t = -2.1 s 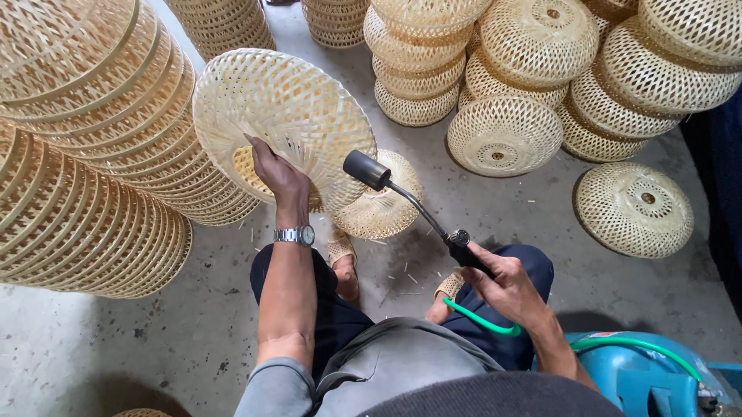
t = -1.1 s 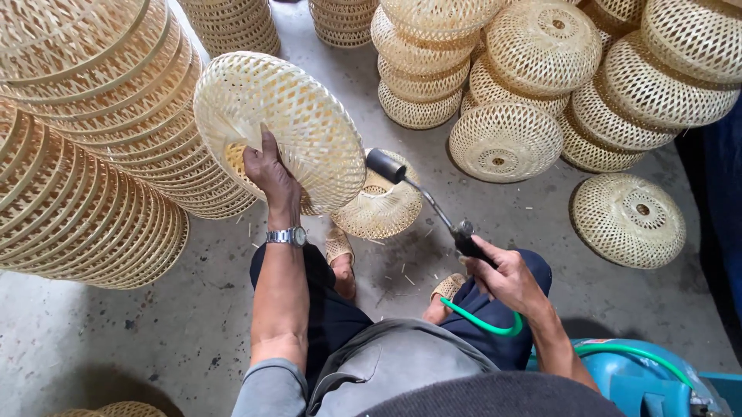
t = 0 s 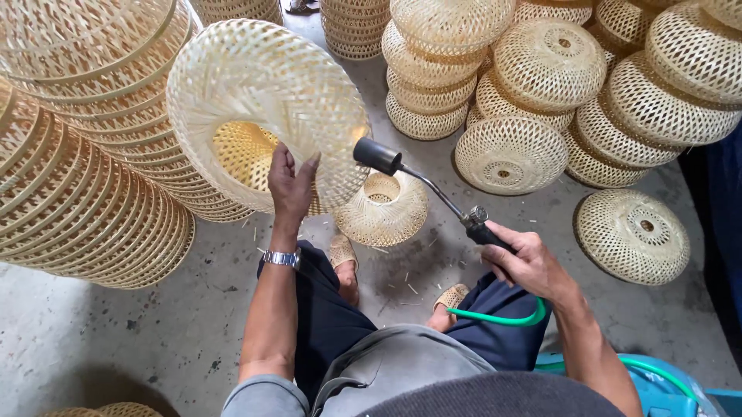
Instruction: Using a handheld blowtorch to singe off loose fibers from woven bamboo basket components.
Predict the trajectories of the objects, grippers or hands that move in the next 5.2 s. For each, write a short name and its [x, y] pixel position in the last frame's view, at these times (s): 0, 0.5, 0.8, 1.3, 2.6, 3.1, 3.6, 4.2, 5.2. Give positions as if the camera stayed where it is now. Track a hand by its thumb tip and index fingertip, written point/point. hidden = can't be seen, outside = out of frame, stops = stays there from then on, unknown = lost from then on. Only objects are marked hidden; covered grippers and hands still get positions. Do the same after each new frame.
round woven bamboo lampshade: [268, 117] [273, 116] [283, 120] [317, 154] [329, 135] [325, 118] [334, 112] [354, 114] [410, 117]
gas blowtorch with green hose: [437, 192] [436, 179] [443, 156] [392, 188] [411, 175] [408, 169] [402, 176] [405, 164] [406, 180]
left hand: [316, 158]/[303, 140] [338, 175]/[326, 152] [346, 193]/[340, 164] [358, 209]/[353, 208] [372, 216]/[366, 210] [353, 201]/[347, 197] [353, 197]/[350, 192] [352, 200]/[350, 195] [381, 213]/[379, 207]
right hand: [485, 249]/[472, 231] [488, 237]/[478, 204] [498, 222]/[486, 194] [439, 237]/[437, 199] [429, 207]/[440, 195] [438, 196]/[438, 182] [435, 202]/[434, 187] [431, 196]/[434, 178] [427, 216]/[424, 192]

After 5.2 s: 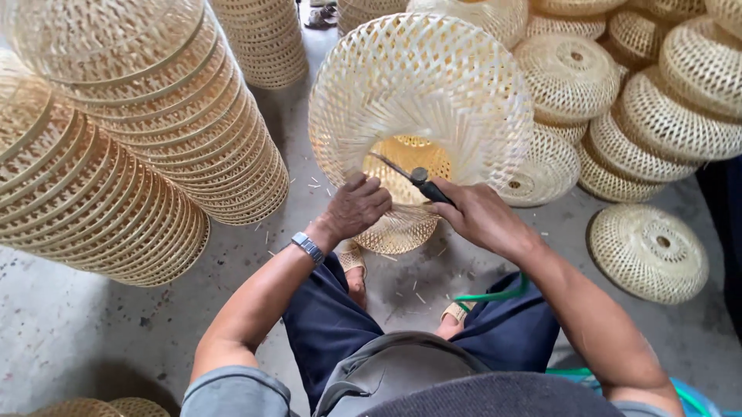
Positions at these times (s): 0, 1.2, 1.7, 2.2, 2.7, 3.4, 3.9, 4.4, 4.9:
round woven bamboo lampshade: [420, 119] [376, 170] [347, 168] [346, 154] [348, 133] [347, 128] [354, 129] [371, 130] [368, 153]
gas blowtorch with green hose: [412, 176] [419, 156] [421, 160] [408, 163] [421, 177] [413, 151] [407, 189] [400, 186] [434, 177]
left hand: [387, 210]/[385, 204] [394, 209]/[387, 200] [401, 207]/[394, 203] [399, 206]/[390, 208] [384, 210]/[376, 205] [376, 210]/[380, 197] [375, 210]/[385, 194] [380, 215]/[393, 203] [378, 229]/[386, 218]
right hand: [431, 211]/[429, 189] [439, 194]/[452, 167] [457, 193]/[454, 163] [428, 192]/[435, 167] [445, 199]/[453, 190] [439, 184]/[446, 157] [438, 210]/[444, 197] [425, 206]/[412, 177] [464, 201]/[472, 194]

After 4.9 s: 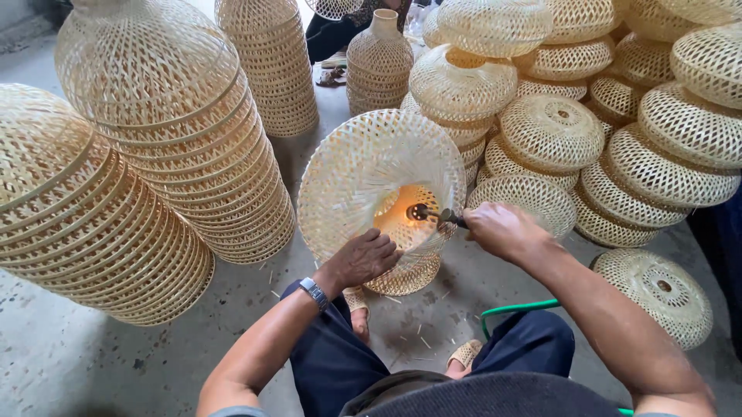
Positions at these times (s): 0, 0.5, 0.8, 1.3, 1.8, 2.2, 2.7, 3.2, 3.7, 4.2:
round woven bamboo lampshade: [381, 192] [380, 201] [364, 191] [318, 162] [344, 181] [331, 162] [334, 136] [324, 173] [318, 153] [321, 165]
gas blowtorch with green hose: [442, 215] [421, 199] [429, 215] [501, 219] [454, 265] [466, 257] [451, 255] [439, 264] [453, 249] [444, 255]
left hand: [388, 262]/[396, 252] [405, 262]/[409, 248] [397, 250]/[394, 245] [343, 183]/[312, 157] [304, 160]/[321, 150] [287, 163]/[304, 149] [276, 155]/[292, 139] [284, 166]/[299, 156] [285, 174]/[284, 173] [285, 176]/[296, 167]
right hand: [470, 238]/[477, 232] [434, 231]/[440, 202] [460, 239]/[461, 218] [534, 296]/[529, 275] [479, 318]/[477, 292] [484, 310]/[487, 296] [477, 316]/[477, 295] [473, 318]/[471, 303] stops

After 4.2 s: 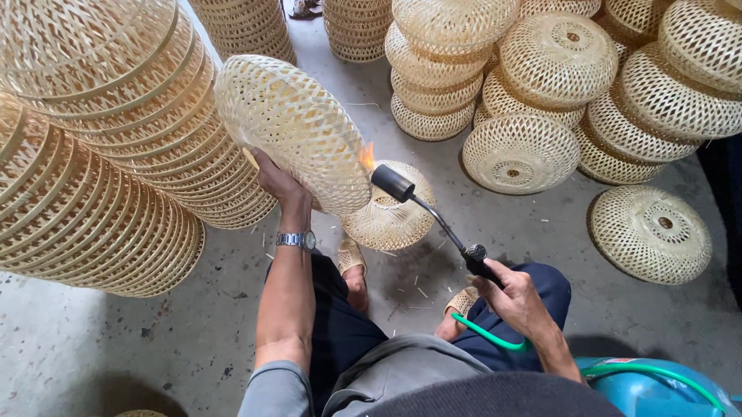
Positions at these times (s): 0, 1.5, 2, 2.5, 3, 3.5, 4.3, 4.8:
round woven bamboo lampshade: [293, 133] [296, 139] [312, 157] [304, 137] [298, 130] [297, 157] [285, 144] [283, 135]
gas blowtorch with green hose: [442, 222] [435, 234] [446, 223] [447, 223] [436, 233] [446, 218] [458, 199] [461, 184]
left hand: [252, 152]/[265, 138] [254, 156]/[274, 164] [263, 157]/[277, 146] [264, 158]/[277, 147] [240, 147]/[255, 129] [259, 159]/[274, 148] [319, 186]/[307, 178] [340, 207]/[320, 208]
right hand: [476, 283]/[472, 270] [470, 288]/[466, 270] [479, 280]/[477, 264] [475, 281]/[471, 263] [480, 286]/[475, 269] [480, 274]/[476, 261] [502, 257]/[496, 236] [515, 238]/[509, 217]

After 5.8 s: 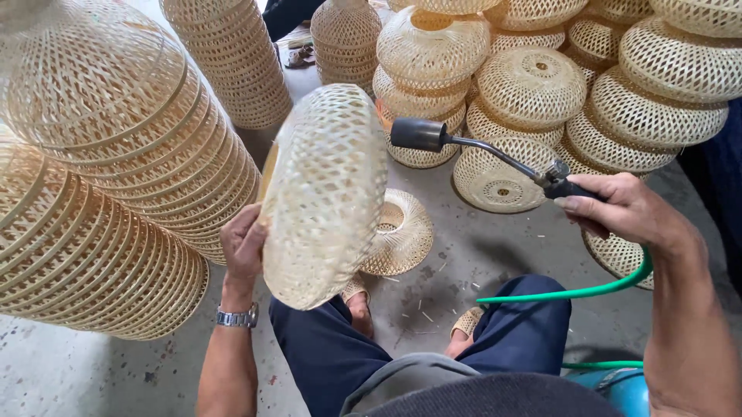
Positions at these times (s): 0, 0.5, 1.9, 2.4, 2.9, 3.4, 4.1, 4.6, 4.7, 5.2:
round woven bamboo lampshade: [323, 195] [304, 217] [283, 200] [280, 198] [274, 186] [278, 189] [295, 199] [286, 200] [284, 199] [291, 205]
gas blowtorch with green hose: [500, 155] [489, 164] [460, 190] [454, 188] [445, 219] [441, 219] [424, 175] [436, 207] [436, 211] [438, 175]
left hand: [270, 226]/[277, 206] [267, 231]/[276, 212] [261, 292]/[274, 275] [255, 296]/[269, 278] [251, 300]/[268, 283] [241, 301]/[261, 283] [238, 300]/[259, 282] [242, 300]/[262, 282] stops
right hand: [568, 202]/[563, 209] [554, 201]/[547, 202] [515, 224]/[506, 210] [503, 215]/[496, 203] [501, 246]/[488, 227] [500, 239]/[481, 219] [474, 206]/[462, 188] [487, 229]/[477, 212] [490, 234]/[477, 219] [486, 207]/[477, 197]

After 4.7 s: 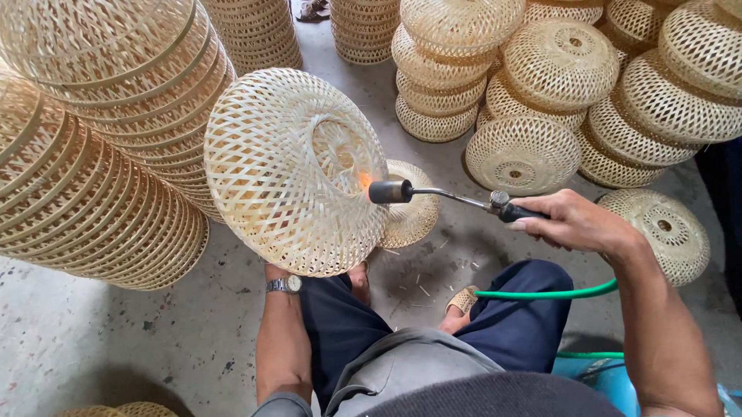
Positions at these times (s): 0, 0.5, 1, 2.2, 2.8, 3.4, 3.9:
round woven bamboo lampshade: [297, 171] [303, 179] [314, 185] [331, 196] [327, 187] [320, 183] [304, 178]
gas blowtorch with green hose: [459, 198] [465, 160] [457, 134] [445, 133] [440, 156] [432, 184] [456, 219]
left hand: [250, 271]/[272, 255] [250, 269]/[273, 252] [246, 266]/[269, 250] [272, 214]/[292, 197] [272, 204]/[291, 189] [268, 204]/[285, 182] [259, 210]/[275, 185]
right hand: [516, 227]/[502, 209] [514, 197]/[504, 186] [504, 165]/[498, 166] [509, 169]/[497, 165] [498, 190]/[490, 185] [496, 219]/[480, 187] [516, 253]/[503, 219]

